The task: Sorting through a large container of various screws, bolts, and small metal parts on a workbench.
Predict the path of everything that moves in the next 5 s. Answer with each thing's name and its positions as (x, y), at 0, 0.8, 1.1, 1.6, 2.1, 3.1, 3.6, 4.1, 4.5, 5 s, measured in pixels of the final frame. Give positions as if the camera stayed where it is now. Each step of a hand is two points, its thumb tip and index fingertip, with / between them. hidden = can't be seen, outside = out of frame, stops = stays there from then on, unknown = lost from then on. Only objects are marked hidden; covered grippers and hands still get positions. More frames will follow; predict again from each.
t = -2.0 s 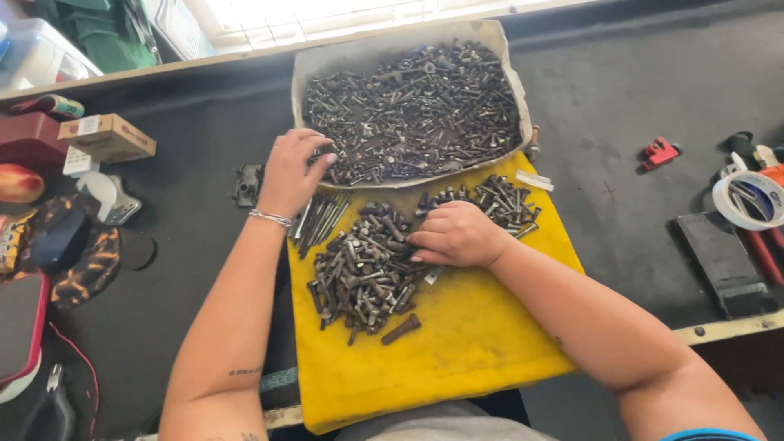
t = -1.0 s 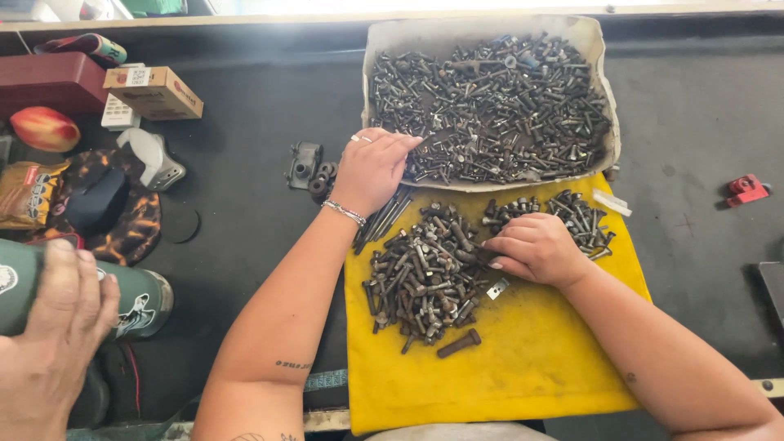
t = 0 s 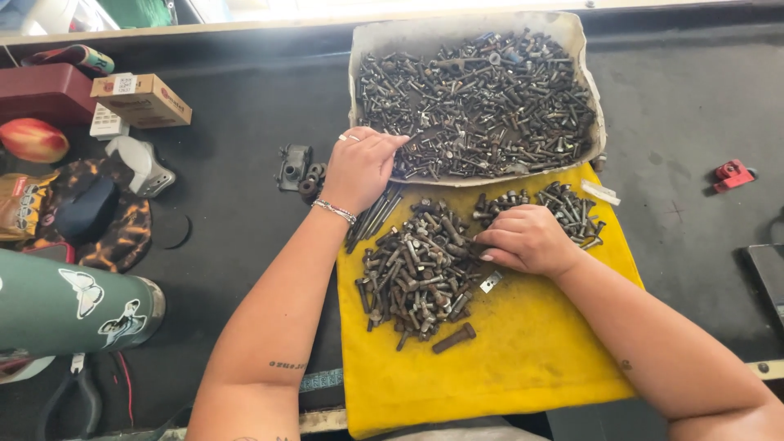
dark steel bolt: hidden hidden (458, 90) (467, 174) (435, 220) hidden hidden hidden hidden hidden
right hand: (483, 255)/(479, 240) (466, 110)/(463, 90) (464, 99)/(465, 89) (473, 181)/(469, 169) (442, 232)/(438, 213) (485, 250)/(480, 242) (489, 249)/(486, 246) (486, 258)/(482, 254) stops

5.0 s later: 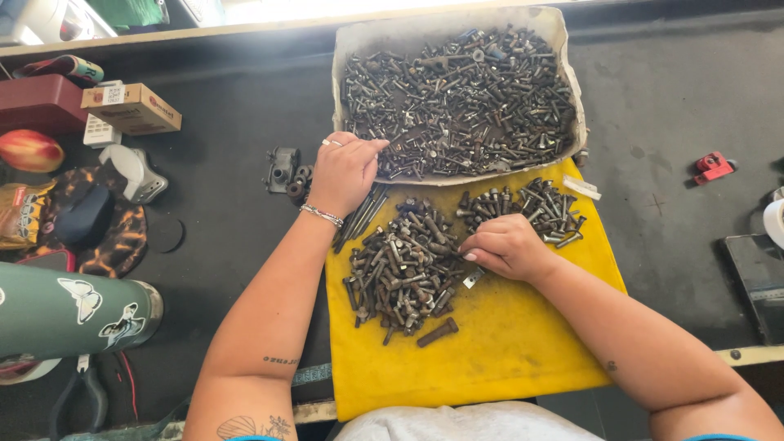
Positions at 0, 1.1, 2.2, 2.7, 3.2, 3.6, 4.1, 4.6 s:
small dark fastener: hidden hidden hidden hidden hidden hidden (451, 136) (508, 122)
right hand: (468, 254)/(462, 251) (467, 253)/(463, 252) (561, 137)/(568, 125) (558, 103)/(565, 94) (492, 100)/(496, 91) (533, 128)/(538, 113) (451, 146)/(454, 134) (505, 130)/(513, 124)

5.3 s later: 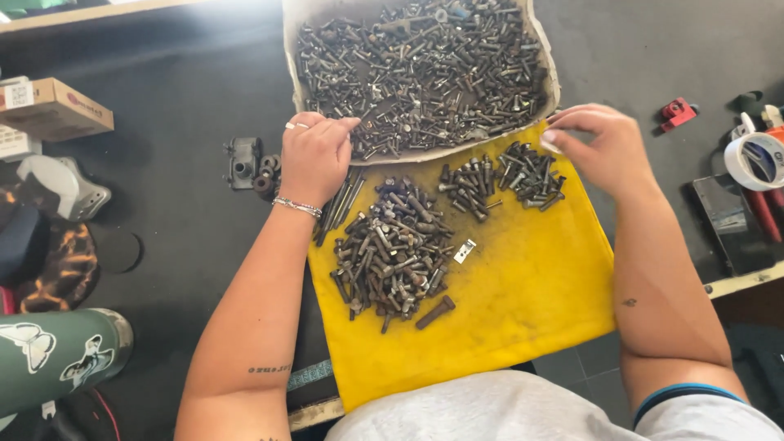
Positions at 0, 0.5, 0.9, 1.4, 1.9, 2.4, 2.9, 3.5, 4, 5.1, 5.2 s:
small silver metal plate with holes: (464, 251) (464, 251) (464, 251) (464, 251) (469, 245) (532, 72) (481, 72) (426, 72) hidden (417, 113) (424, 121)
right hand: (545, 133)/(549, 130) (559, 124)/(556, 122) (601, 118)/(517, 144) (471, 252)/(462, 227) (475, 242)/(469, 229) (539, 75)/(551, 65) (519, 18)/(518, 22) (433, 60)/(427, 50) (495, 81)/(477, 68) (417, 105)/(416, 92) (422, 115)/(428, 104)

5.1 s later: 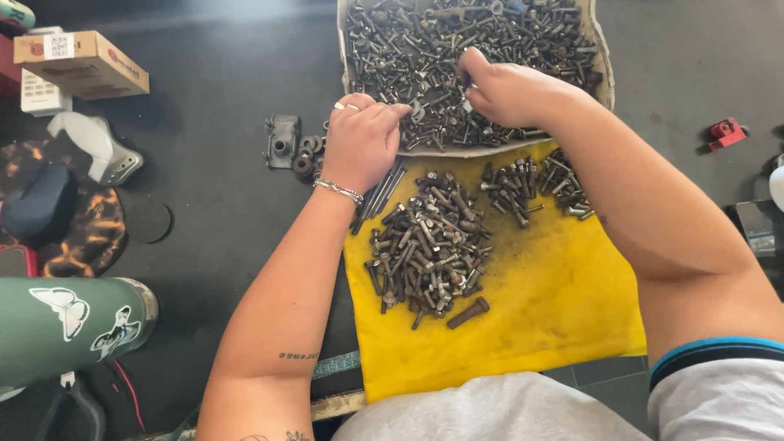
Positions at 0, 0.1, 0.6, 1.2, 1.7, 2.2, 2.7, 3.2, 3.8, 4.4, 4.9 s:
small silver metal plate with holes: (468, 104) (472, 113) (511, 183) (513, 221) (515, 252) stops
small metal eye bolt: hidden hidden hidden hidden hidden (366, 93) (339, 122) stops
left hand: (389, 122)/(409, 111) (389, 122)/(409, 112) (393, 123)/(405, 113) (413, 120)/(415, 94) (418, 123)/(419, 89) (376, 111)/(375, 81) (327, 146)/(324, 118) (534, 121)/(546, 115) (568, 95)/(568, 99) (607, 120)/(604, 116) (312, 151)/(312, 120)
right hand: (473, 95)/(472, 82) (475, 106)/(481, 96) (521, 187)/(519, 165) (511, 251)/(495, 218) (523, 235)/(513, 208) (514, 225)/(502, 202) (514, 228)/(501, 206) (513, 234)/(501, 210) (509, 233)/(496, 212) (509, 242)/(497, 222) (507, 313)/(521, 299)

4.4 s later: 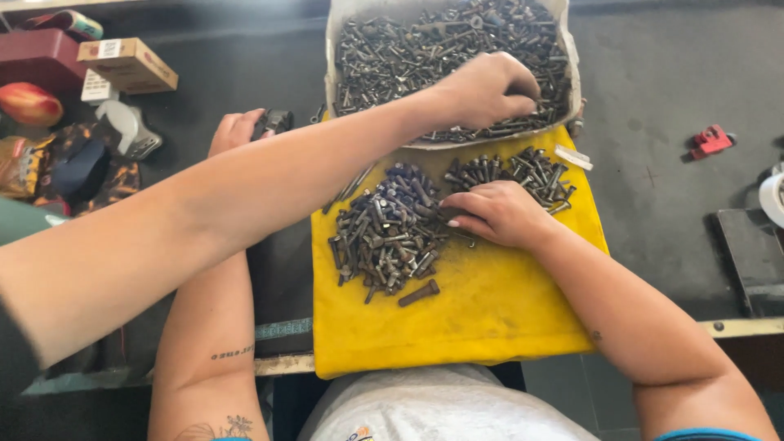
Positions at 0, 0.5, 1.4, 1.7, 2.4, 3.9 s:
short steel bolt: hidden hidden hidden hidden (438, 81) (475, 198)
left hand: (532, 105)/(534, 104) (268, 122)/(266, 95) (423, 105)/(425, 90) (419, 97)/(419, 88) (433, 89)/(444, 66) (470, 207)/(490, 168)
right hand: (452, 222)/(444, 204) (431, 279)/(449, 269) (443, 257)/(465, 248) (446, 249)/(467, 243) (444, 246)/(462, 238) (472, 209)/(481, 200)

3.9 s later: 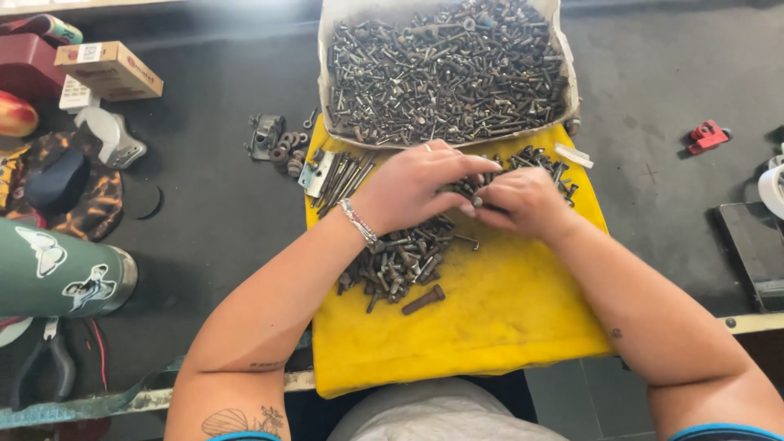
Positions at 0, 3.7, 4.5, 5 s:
left hand: (473, 208)/(492, 167) (377, 127)/(385, 115) stops

